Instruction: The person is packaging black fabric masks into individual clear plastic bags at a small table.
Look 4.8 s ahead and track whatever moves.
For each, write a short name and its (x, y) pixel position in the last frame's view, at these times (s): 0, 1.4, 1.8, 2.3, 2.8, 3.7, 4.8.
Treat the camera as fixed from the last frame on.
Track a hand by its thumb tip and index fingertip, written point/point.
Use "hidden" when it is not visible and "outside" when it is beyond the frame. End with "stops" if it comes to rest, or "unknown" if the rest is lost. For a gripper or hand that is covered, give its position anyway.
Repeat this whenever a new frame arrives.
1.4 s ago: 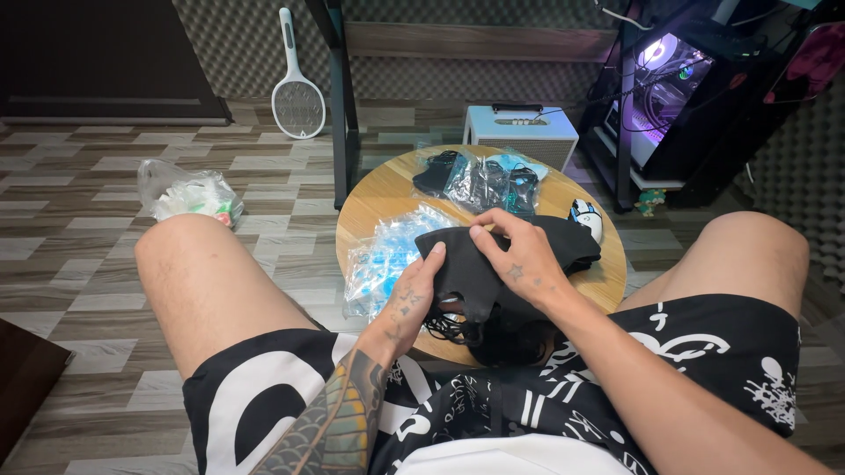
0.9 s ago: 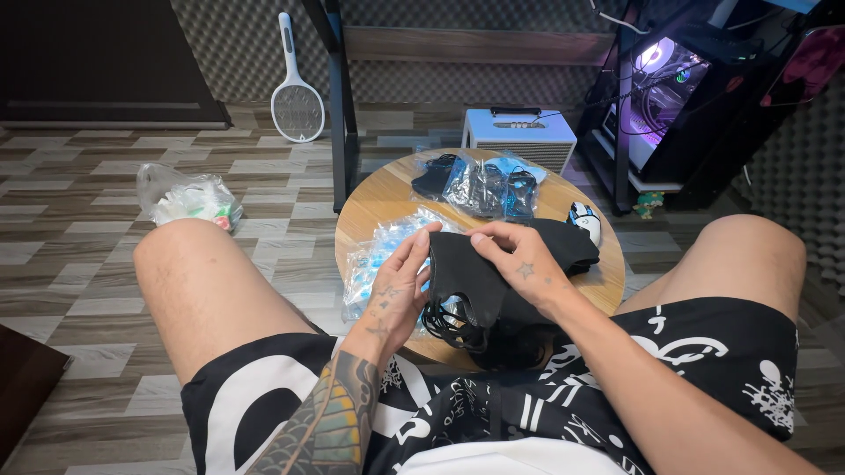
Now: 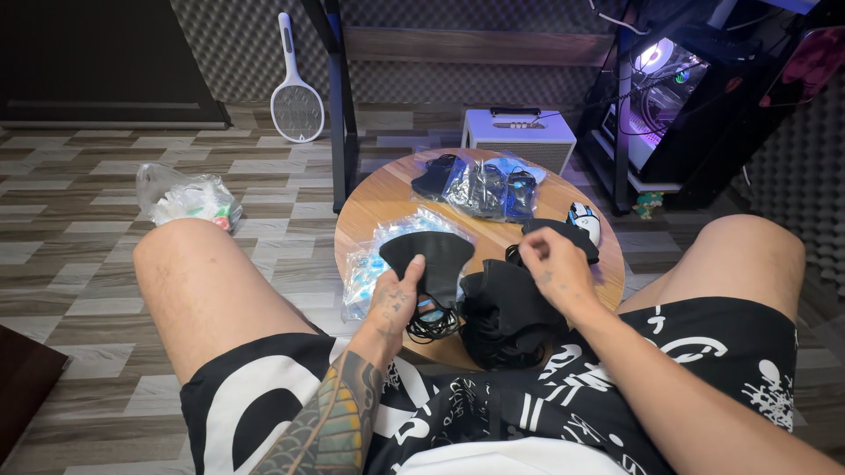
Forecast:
stack of black fabric masks: (429, 264) (421, 261) (451, 284) (464, 282) (473, 281) (468, 279) (441, 264)
black fabric mask: (508, 297) (487, 282) (474, 280) hidden hidden hidden hidden
left hand: (426, 255)/(423, 277) (443, 257)/(442, 277) (473, 273)/(475, 289) (456, 253)/(476, 275) (467, 246)/(466, 261) (426, 230)/(439, 229) (439, 263)/(438, 272)
right hand: (521, 249)/(522, 246) (496, 241)/(485, 229) (473, 246)/(477, 238) (475, 245)/(479, 241) (483, 235)/(476, 239) (482, 243)/(474, 246) (525, 293)/(537, 275)

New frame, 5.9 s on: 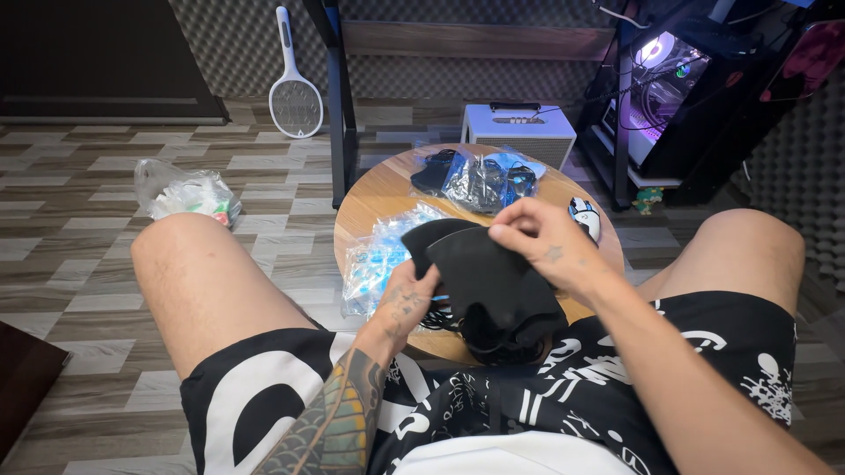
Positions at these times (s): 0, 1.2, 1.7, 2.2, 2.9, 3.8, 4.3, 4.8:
stack of black fabric masks: (422, 248) (469, 262) (469, 267) (471, 267) (430, 255) (428, 254) (455, 273) (475, 271)
black fabric mask: hidden hidden hidden hidden (503, 290) (507, 269) (477, 270) hidden
left hand: (455, 254)/(454, 265) (461, 243)/(469, 262) (427, 222)/(439, 215) (466, 237)/(474, 246) (428, 251)/(426, 261) (430, 248)/(427, 261) (478, 264)/(476, 279) (459, 232)/(469, 259)
right hand: (494, 232)/(496, 223) (488, 215)/(481, 216) (489, 228)/(481, 235) (488, 221)/(480, 227) (524, 292)/(538, 272) (521, 234)/(522, 225) (483, 239)/(487, 232) (487, 239)/(490, 223)

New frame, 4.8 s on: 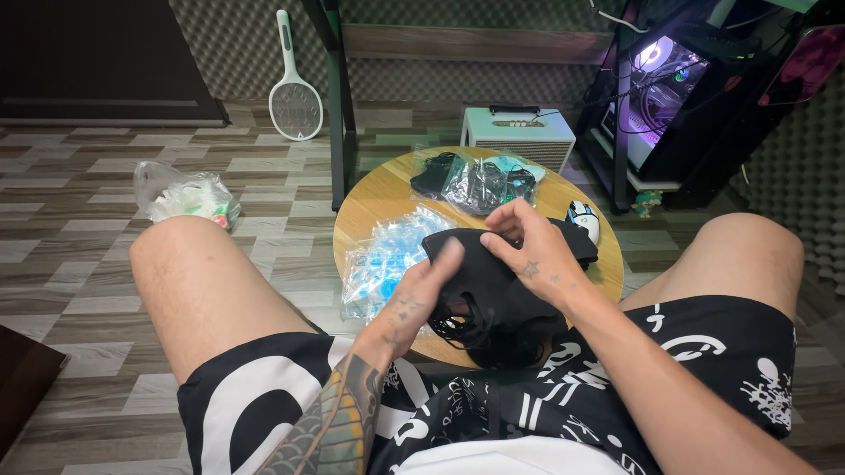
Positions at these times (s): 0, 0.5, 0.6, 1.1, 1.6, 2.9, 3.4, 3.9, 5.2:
stack of black fabric masks: (475, 274) (481, 273) (478, 274) (477, 276) (430, 262) (437, 262) (453, 275) (477, 274) (540, 246)
black fabric mask: hidden hidden hidden hidden (504, 293) (520, 267) (476, 273) hidden hidden
left hand: (460, 236)/(469, 262) (444, 223)/(456, 234) (439, 229)/(451, 223) (471, 242)/(485, 258) (426, 255)/(421, 268) (436, 256)/(427, 269) (474, 269)/(470, 279) (473, 247)/(478, 273) (366, 286)/(334, 299)
right hand: (487, 242)/(490, 226) (501, 230)/(489, 239) (498, 232)/(488, 241) (490, 229)/(480, 236) (534, 281)/(541, 269) (538, 231)/(525, 220) (488, 244)/(493, 238) (491, 233)/(492, 225) (557, 240)/(563, 248)

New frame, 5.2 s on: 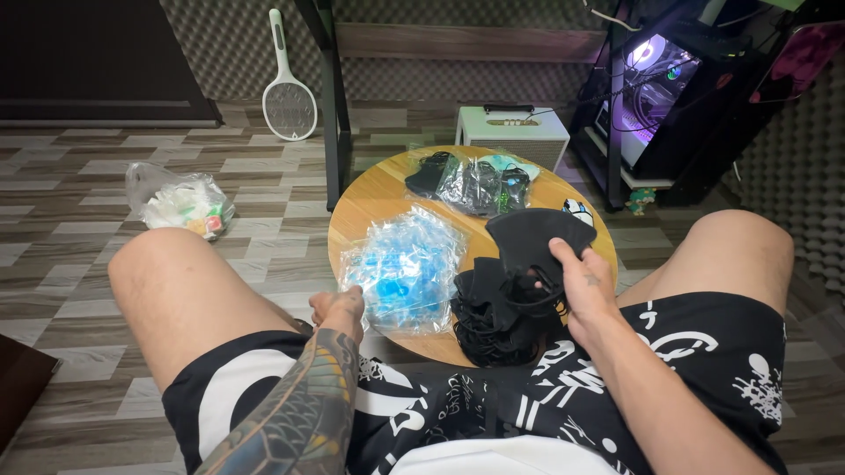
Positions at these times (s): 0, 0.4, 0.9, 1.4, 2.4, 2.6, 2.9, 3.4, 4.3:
stack of black fabric masks: (535, 247) (528, 250) (507, 260) (458, 241) (522, 227) (522, 223) (525, 226) (543, 244) (525, 181)
clear plastic bag: (400, 277) (408, 278) (401, 270) (419, 167) (445, 181) (444, 179) (444, 185) (439, 228) (449, 236)
left hand: (361, 287)/(329, 300) (374, 303)/(338, 306) (381, 264)/(366, 258) (465, 196)/(446, 180) (420, 196)/(405, 166) (418, 194)/(403, 160) (416, 198)/(401, 165) (409, 204)/(402, 165) (472, 198)/(491, 157)
right hand: (551, 241)/(557, 248) (543, 243)/(549, 246) (511, 248)/(538, 249) (451, 242)/(450, 230) (541, 222)/(538, 214) (544, 215)/(540, 208) (549, 219)/(545, 214) (561, 231)/(560, 234) (530, 171)/(504, 161)

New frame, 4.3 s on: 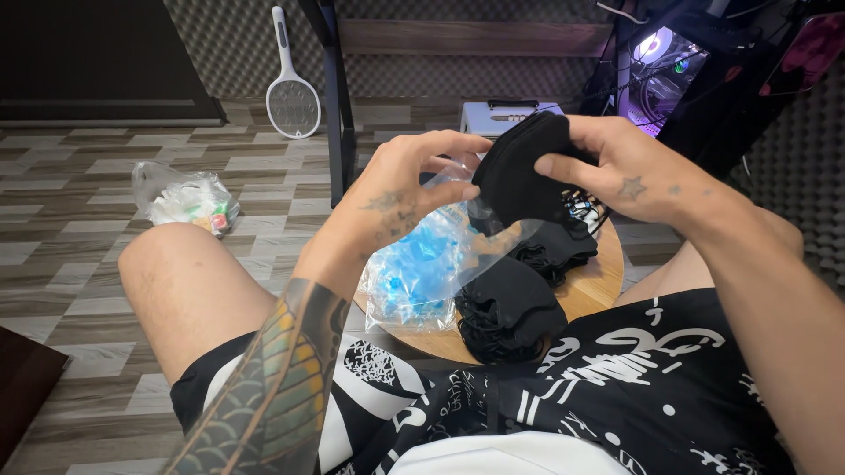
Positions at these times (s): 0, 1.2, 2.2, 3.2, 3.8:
stack of black fabric masks: (528, 174) (486, 261) (502, 251) (478, 187) (521, 266)
clear plastic bag: (452, 231) (469, 248) (502, 244) (470, 167) (520, 246)
left hand: (475, 192)/(494, 151) (468, 243)/(442, 213) (491, 210)/(482, 212) (461, 182)/(438, 186) (497, 225)/(497, 206)
right hand: (533, 164)/(507, 154) (493, 235)/(498, 213) (503, 222)/(492, 203) (545, 213)/(517, 220) (550, 247)/(533, 228)

